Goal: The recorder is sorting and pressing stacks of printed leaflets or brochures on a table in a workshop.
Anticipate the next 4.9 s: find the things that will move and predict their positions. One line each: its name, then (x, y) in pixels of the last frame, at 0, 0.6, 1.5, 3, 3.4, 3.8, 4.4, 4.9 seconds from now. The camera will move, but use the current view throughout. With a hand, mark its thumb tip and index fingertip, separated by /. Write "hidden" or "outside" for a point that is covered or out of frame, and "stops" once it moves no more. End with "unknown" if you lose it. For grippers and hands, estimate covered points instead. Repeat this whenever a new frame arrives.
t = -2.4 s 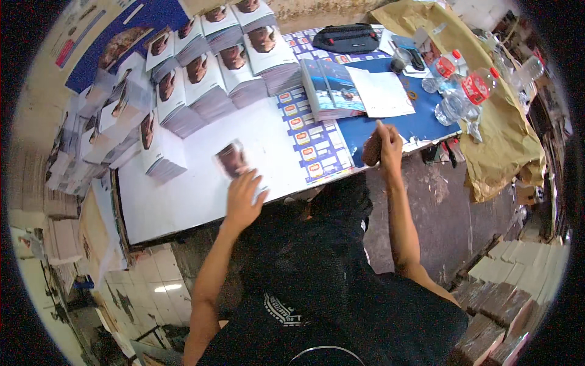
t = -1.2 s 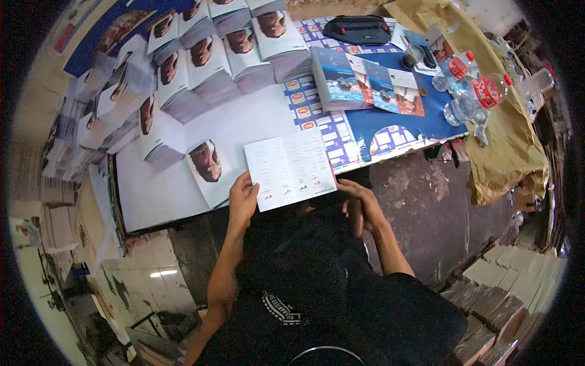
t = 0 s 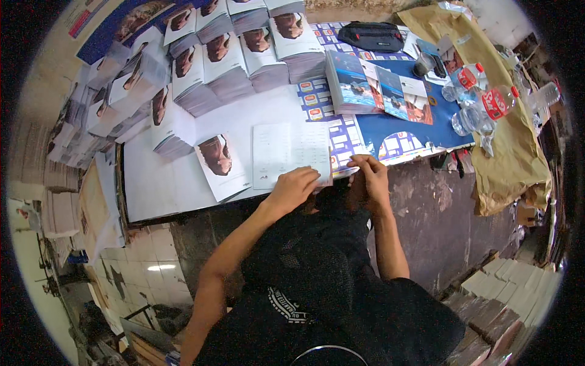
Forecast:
dark brown cylindrical pressing tool: (356, 190) (306, 170) (299, 166) (295, 114) (321, 183) (375, 137) stops
brochure with portrait cover: (291, 156) (291, 154) (302, 149) (301, 151) (304, 149) (302, 150) (309, 156) (293, 151)
left hand: (316, 181)/(317, 168) (268, 186)/(254, 170) (271, 165)/(262, 150) (286, 171)/(279, 154) (285, 171)/(280, 154) (280, 171)/(276, 156) (280, 173)/(270, 151) (269, 164)/(266, 155)
right hand: (355, 155)/(349, 159) (298, 168)/(298, 152) (296, 166)/(295, 150) (279, 127)/(278, 112) (315, 188)/(313, 172) (382, 126)/(379, 120) (365, 164)/(347, 163) (303, 158)/(304, 138)

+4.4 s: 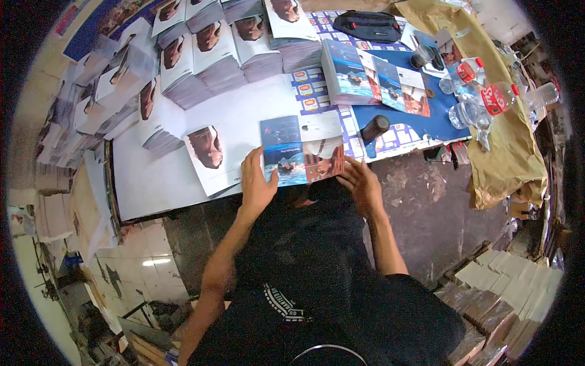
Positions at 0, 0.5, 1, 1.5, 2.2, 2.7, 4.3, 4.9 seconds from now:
dark brown cylindrical pressing tool: (375, 129) (375, 129) (375, 129) (375, 129) (375, 129) (374, 126) (293, 105) (378, 148)
brochure with portrait cover: (303, 149) (286, 145) (284, 144) (284, 145) (288, 144) (287, 143) (287, 144) (213, 161)
left hand: (273, 167)/(263, 145) (261, 159)/(258, 149) (262, 155)/(262, 145) (270, 156)/(263, 143) (281, 162)/(280, 147) (281, 161)/(279, 146) (316, 181)/(314, 161) (231, 184)/(231, 180)
right hand: (361, 158)/(342, 156) (297, 151)/(297, 131) (289, 158)/(291, 134) (289, 159)/(291, 134) (325, 149)/(342, 127) (358, 129)/(375, 112) (290, 113)/(286, 96) (389, 139)/(378, 128)

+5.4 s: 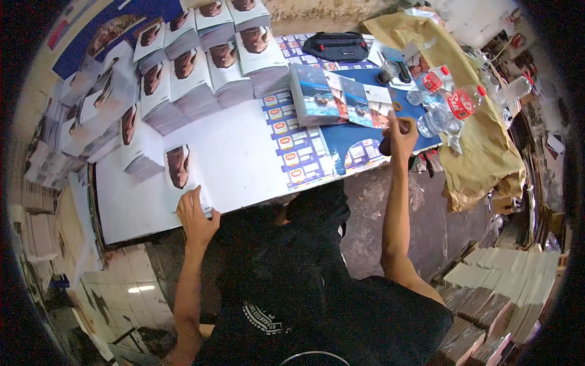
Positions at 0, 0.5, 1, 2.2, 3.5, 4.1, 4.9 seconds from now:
dark brown cylindrical pressing tool: (388, 142) (358, 157) (368, 185) (367, 134) (367, 134) (369, 128) (281, 169)
brochure with portrait cover: (367, 102) (370, 113) (261, 177) (262, 170) (257, 166) stops
left hand: (213, 204)/(199, 183) (261, 185)/(253, 159) (241, 187)/(223, 173) (245, 183)/(233, 168) (248, 179)/(246, 162) (249, 181)/(247, 167) (251, 181)/(249, 166)
right hand: (390, 117)/(395, 117) (351, 145)/(361, 119) (360, 165)/(364, 167) (278, 160)/(275, 148) (255, 172)/(259, 146) (362, 125)/(387, 116) (270, 183)/(267, 167)

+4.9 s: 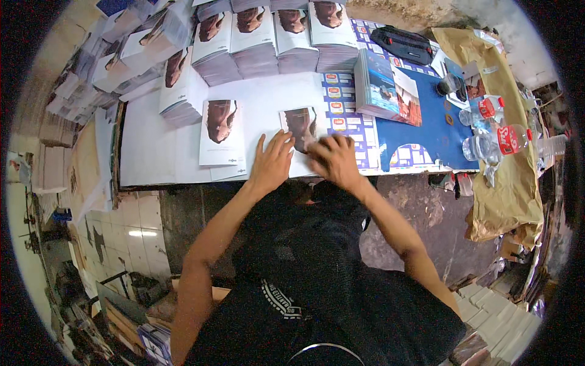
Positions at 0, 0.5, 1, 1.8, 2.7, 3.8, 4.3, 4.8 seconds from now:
dark brown cylindrical pressing tool: (324, 149) (400, 172) (380, 120) (370, 201) (329, 155) (317, 155) (345, 151) (316, 97)
brochure with portrait cover: (302, 140) (296, 142) (222, 135) stops
brochure with portrait cover: (393, 89) (393, 89) (390, 87) (302, 159) (306, 137) (300, 141) (303, 140) (306, 142)
left hand: (290, 154)/(292, 138) (295, 174)/(306, 159) (231, 168)/(231, 142) (275, 159)/(271, 143) (283, 149)/(273, 134) (295, 156)/(294, 138) stops
right hand: (310, 160)/(311, 144) (429, 169)/(407, 154) (371, 131)/(375, 110) (375, 175)/(374, 177) (319, 143)/(322, 126) (315, 150)/(317, 131) (339, 145)/(354, 126) (293, 105)/(299, 90)

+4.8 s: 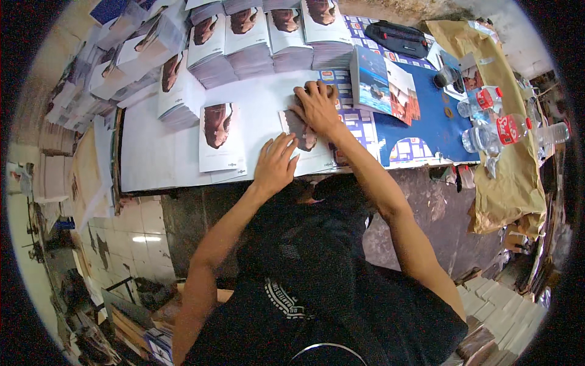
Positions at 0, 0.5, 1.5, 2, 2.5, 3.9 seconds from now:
dark brown cylindrical pressing tool: (315, 95) (336, 181) (361, 128) (364, 203) (362, 190) (323, 154)
brochure with portrait cover: (306, 140) (303, 136) (219, 136) stops
brochure with portrait cover: (385, 84) (385, 84) (383, 88) (310, 157) (311, 154) (306, 136)
left hand: (296, 156)/(296, 138) (304, 152)/(298, 133) (243, 156)/(250, 132) (282, 160)/(275, 143) (272, 162)/(262, 148) (289, 140)/(283, 128)
right hand: (293, 103)/(298, 88) (325, 188)/(325, 172) (355, 143)/(354, 112) (361, 189)/(366, 177) (358, 157)/(338, 161) (324, 146)/(320, 135)

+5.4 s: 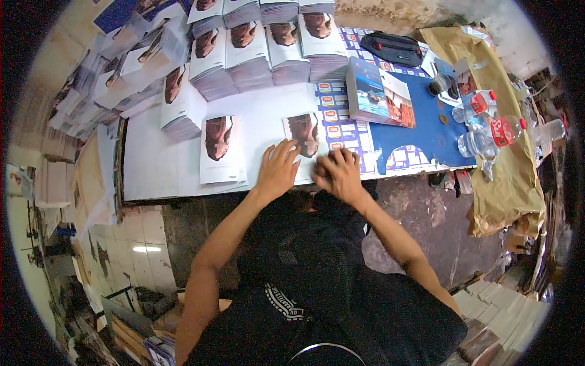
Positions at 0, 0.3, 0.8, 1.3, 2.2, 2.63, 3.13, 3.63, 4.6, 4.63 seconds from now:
dark brown cylindrical pressing tool: (329, 167) (367, 183) hidden hidden (337, 162) (320, 159) (313, 160) (315, 161) (319, 110) (318, 109)
brochure with portrait cover: (304, 146) (309, 155) (223, 149) stops
brochure with portrait cover: (382, 92) (382, 92) (382, 91) (330, 168) (308, 149) (304, 150) (301, 149) (301, 150) (306, 151) (305, 152)
left hand: (298, 161)/(297, 146) (314, 189)/(323, 162) (225, 185)/(227, 166) (300, 165)/(295, 150) (283, 159)/(274, 146) (285, 159)/(278, 146) (286, 159)/(279, 146) (296, 161)/(293, 141) (298, 164)/(296, 147) (297, 164)/(296, 147)
right hand: (316, 175)/(320, 157) (379, 169)/(368, 170) (370, 118)/(375, 99) (312, 203)/(314, 190) (330, 150)/(334, 138) (312, 154)/(317, 135) (314, 158)/(316, 135) (314, 159)/(314, 138) (303, 122)/(307, 106) (302, 121)/(306, 105)

